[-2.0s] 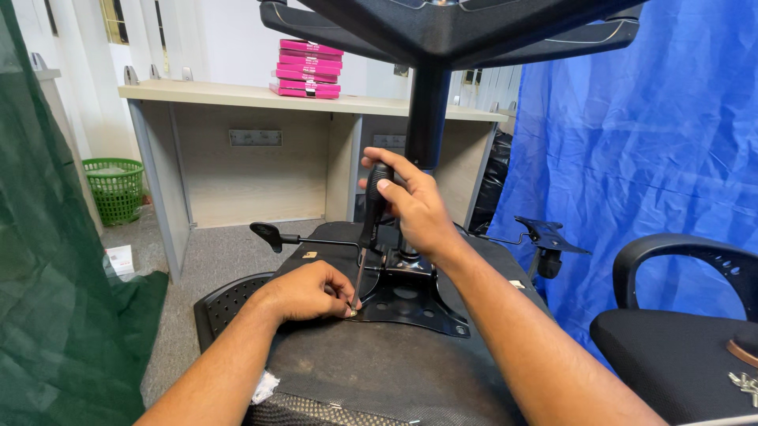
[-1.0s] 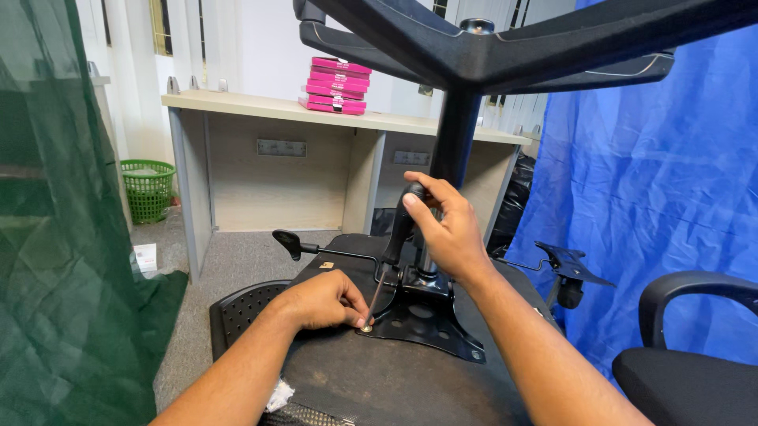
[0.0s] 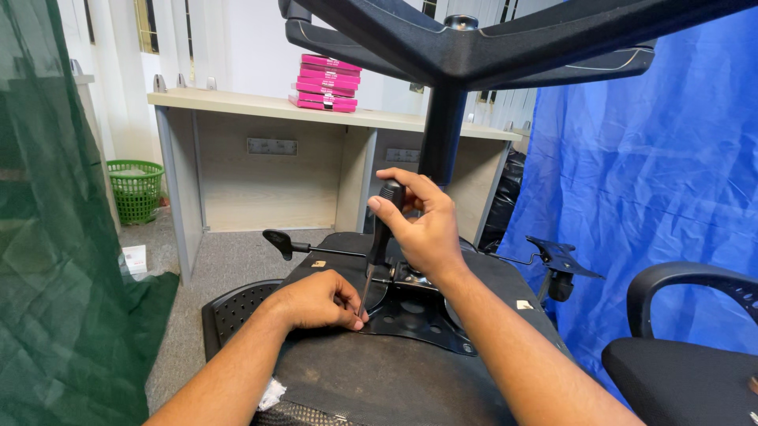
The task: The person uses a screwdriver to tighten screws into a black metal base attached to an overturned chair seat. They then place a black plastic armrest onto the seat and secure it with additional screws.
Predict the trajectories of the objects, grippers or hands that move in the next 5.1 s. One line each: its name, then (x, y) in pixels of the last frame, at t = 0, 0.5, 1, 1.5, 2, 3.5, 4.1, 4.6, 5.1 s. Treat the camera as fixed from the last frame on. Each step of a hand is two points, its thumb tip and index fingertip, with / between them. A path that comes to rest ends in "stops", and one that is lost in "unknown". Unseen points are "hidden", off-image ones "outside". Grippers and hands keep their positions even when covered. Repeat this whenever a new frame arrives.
black-handled screwdriver: (379, 247) (380, 244) (385, 243) (408, 239) (460, 244) outside stops
left hand: (360, 329)/(353, 324) (358, 327)/(358, 323) (360, 325)/(358, 322) (361, 329)/(365, 320) (357, 329)/(365, 319) (539, 364)/(550, 356) (536, 362)/(544, 359) (539, 354)/(543, 351) (539, 356)/(544, 353)
right hand: (370, 202)/(378, 174) (388, 203)/(386, 170) (389, 207)/(392, 171) (414, 192)/(417, 157) (475, 196)/(478, 157) outside outside outside outside

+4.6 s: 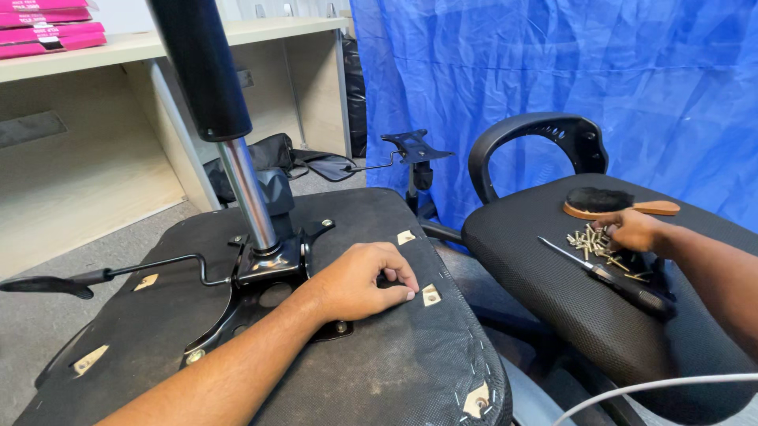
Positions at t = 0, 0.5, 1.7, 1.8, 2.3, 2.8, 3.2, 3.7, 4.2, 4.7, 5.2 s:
silver screw: hidden hidden hidden hidden hidden hidden hidden (613, 241) (448, 219) (335, 338) (335, 338)
left hand: (407, 295)/(412, 289) (409, 297)/(413, 290) (410, 304)/(414, 296) (410, 305)/(414, 297) (409, 303)/(413, 294) (360, 272)/(372, 269) (324, 345)/(345, 309) (313, 347)/(334, 316) (316, 353)/(341, 318) (309, 349)/(323, 318) (319, 353)/(327, 330)
right hand: (618, 241)/(595, 228) (634, 247)/(622, 233) (644, 231)/(633, 223) (647, 242)/(637, 233) (631, 256)/(627, 247) (611, 258)/(614, 253) (612, 261)/(612, 251) (618, 244)/(621, 238) (465, 223)/(454, 212) (343, 331)/(332, 319) (350, 335)/(339, 324)

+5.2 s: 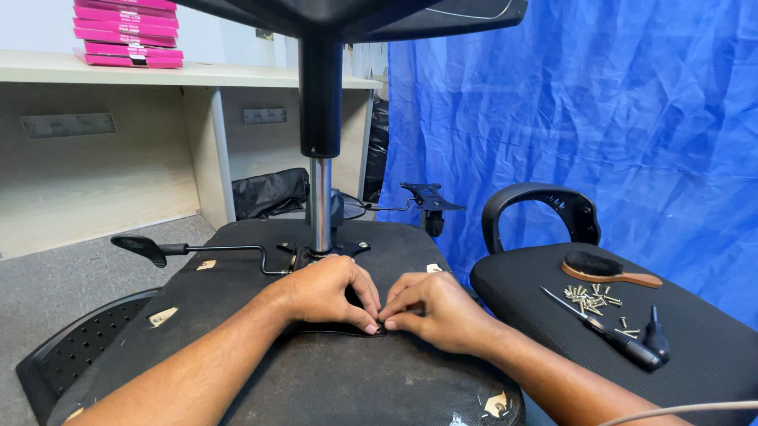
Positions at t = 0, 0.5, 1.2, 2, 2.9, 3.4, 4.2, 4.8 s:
black-handled screwdriver: (598, 327) (592, 324) (599, 277) (407, 240) (388, 242) (378, 242) (385, 244) (384, 245)
right hand: (393, 325)/(384, 316) (605, 349)/(610, 316) (609, 278)/(619, 252) (417, 200)/(422, 153) (377, 210)/(377, 155) (384, 203)/(366, 155) (365, 208)/(373, 157) (355, 200)/(368, 159)

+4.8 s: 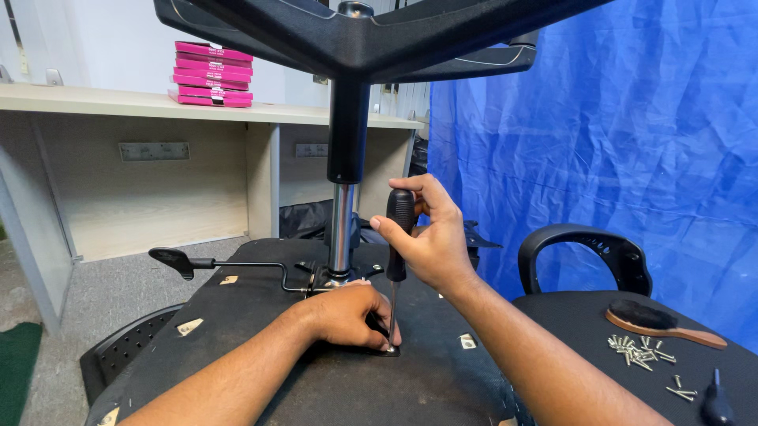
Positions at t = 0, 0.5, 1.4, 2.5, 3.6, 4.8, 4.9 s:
black-handled screwdriver: (397, 265) (395, 265) (406, 263) (402, 263) (412, 259) stops
right hand: (373, 222)/(388, 185) (380, 215)/(383, 185) (412, 225)/(408, 182) (390, 228)/(406, 185) (406, 216)/(408, 180) (418, 220)/(415, 183) (415, 221)/(415, 185)

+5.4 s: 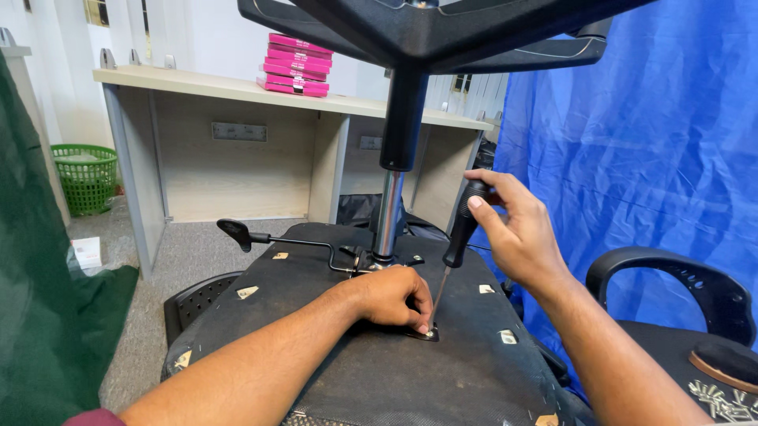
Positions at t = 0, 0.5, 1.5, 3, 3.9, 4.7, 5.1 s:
black-handled screwdriver: (455, 252) (450, 251) (454, 254) (446, 258) (482, 262) (472, 261) (436, 258)
left hand: (425, 334)/(423, 328) (422, 328)/(420, 326) (422, 332)/(420, 327) (416, 332)/(421, 327) (411, 336)/(424, 328) (395, 307)/(414, 299) (319, 311)/(323, 308)
right hand: (467, 200)/(466, 174) (443, 201)/(451, 176) (455, 210)/(461, 172) (445, 227)/(450, 172) (498, 225)/(507, 181) (480, 227)/(489, 181) (421, 226)/(416, 178)

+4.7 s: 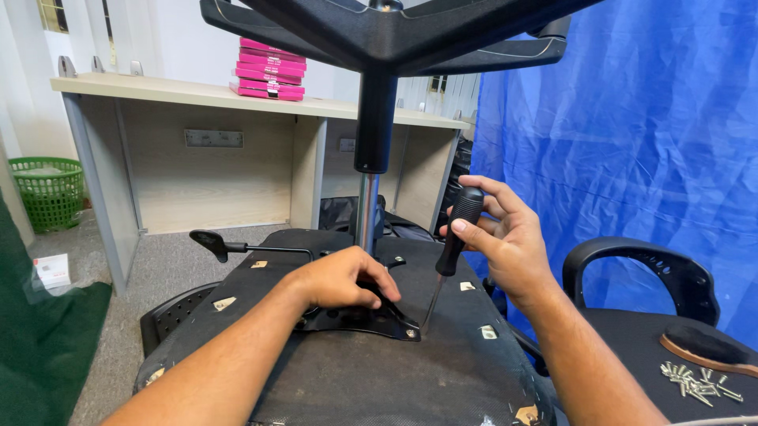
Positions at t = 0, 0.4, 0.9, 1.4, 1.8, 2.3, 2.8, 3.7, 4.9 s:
black-handled screwdriver: (449, 259) (413, 258) (324, 228) (311, 238) (310, 238) (305, 242) (299, 239) (308, 238) (308, 245)
left hand: (376, 308)/(395, 299) (300, 316)/(304, 314) (300, 323)/(306, 311) (299, 322)/(304, 314) (299, 322)/(303, 314) (296, 324)/(301, 315) (295, 323)/(277, 318) (296, 322)/(277, 318) (293, 321)/(293, 318)
right hand: (454, 226)/(462, 180) (396, 227)/(390, 180) (330, 195)/(323, 144) (317, 208)/(303, 157) (316, 208)/(302, 158) (305, 213)/(293, 161) (297, 194)/(286, 147) (295, 192)/(301, 160) (296, 214)/(302, 169)

